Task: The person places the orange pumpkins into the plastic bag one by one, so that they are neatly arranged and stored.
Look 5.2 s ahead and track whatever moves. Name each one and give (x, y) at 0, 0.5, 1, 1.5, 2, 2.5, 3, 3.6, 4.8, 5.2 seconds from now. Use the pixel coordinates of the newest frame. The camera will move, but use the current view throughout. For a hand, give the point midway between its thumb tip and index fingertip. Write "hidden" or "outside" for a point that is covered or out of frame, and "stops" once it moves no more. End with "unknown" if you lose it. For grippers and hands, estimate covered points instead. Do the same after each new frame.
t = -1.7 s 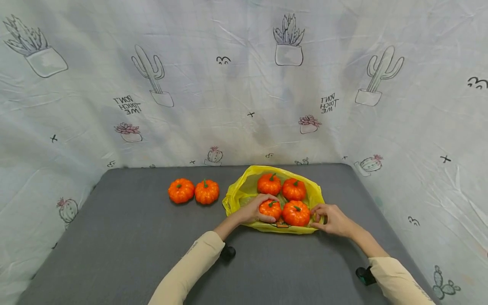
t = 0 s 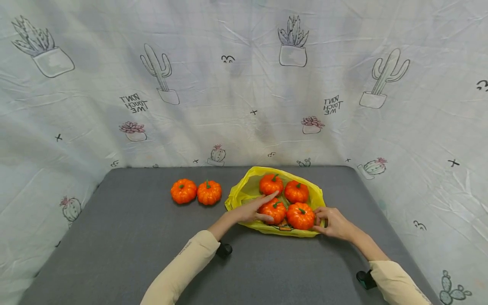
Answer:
left hand: (273, 207) (245, 189) (203, 184) (171, 186) (160, 183) (160, 183) (166, 183) (179, 183) (186, 184) (186, 185)
right hand: (315, 230) (312, 229) (313, 229) (313, 228) (313, 228) (313, 228) (313, 228) (312, 228) (314, 208) (321, 218)

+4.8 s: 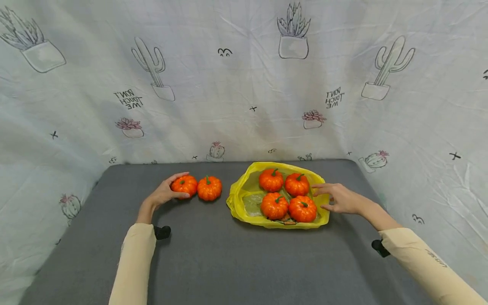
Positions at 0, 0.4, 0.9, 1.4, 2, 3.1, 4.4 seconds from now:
small orange pumpkin: (185, 186) (184, 187) (180, 184) (178, 186) (180, 186) (205, 188) (232, 205)
left hand: (185, 184) (185, 184) (182, 182) (180, 184) (183, 183) (210, 189) (241, 206)
right hand: (316, 205) (324, 214) stops

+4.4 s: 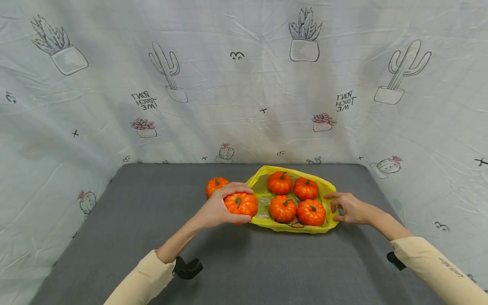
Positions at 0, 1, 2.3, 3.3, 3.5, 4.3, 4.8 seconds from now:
small orange pumpkin: (241, 205) (262, 186) (261, 186) (262, 187) (261, 187) (263, 181) (262, 179)
left hand: (250, 207) (268, 187) (267, 186) (259, 181) (260, 183) (258, 178) (260, 177)

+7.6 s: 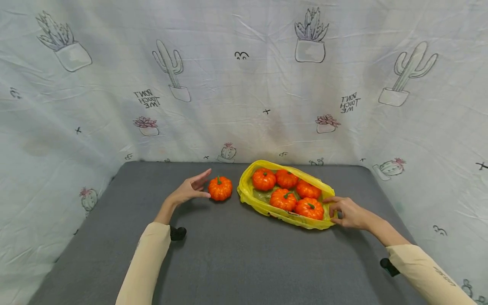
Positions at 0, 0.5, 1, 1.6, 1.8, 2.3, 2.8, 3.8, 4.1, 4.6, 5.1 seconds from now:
small orange pumpkin: (220, 189) (220, 188) (222, 187) (218, 186) (215, 188) (215, 197) (223, 207) (244, 212) (255, 198) (261, 190) (257, 185)
left hand: (206, 183) (217, 185) (224, 186) (222, 186) (219, 187) (220, 197) (227, 210) (248, 215) (258, 201) (264, 191) (259, 187)

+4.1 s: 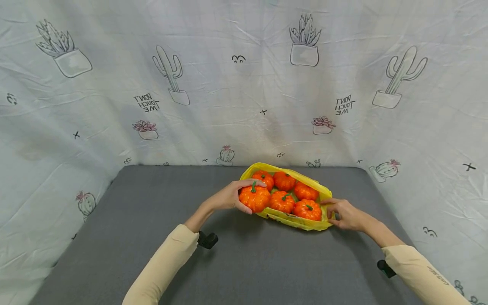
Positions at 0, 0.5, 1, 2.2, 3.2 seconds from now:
small orange pumpkin: (255, 197) (260, 191) (255, 187) (256, 193) (260, 190)
left hand: (257, 202) (263, 192) (258, 188) (254, 192) (254, 188)

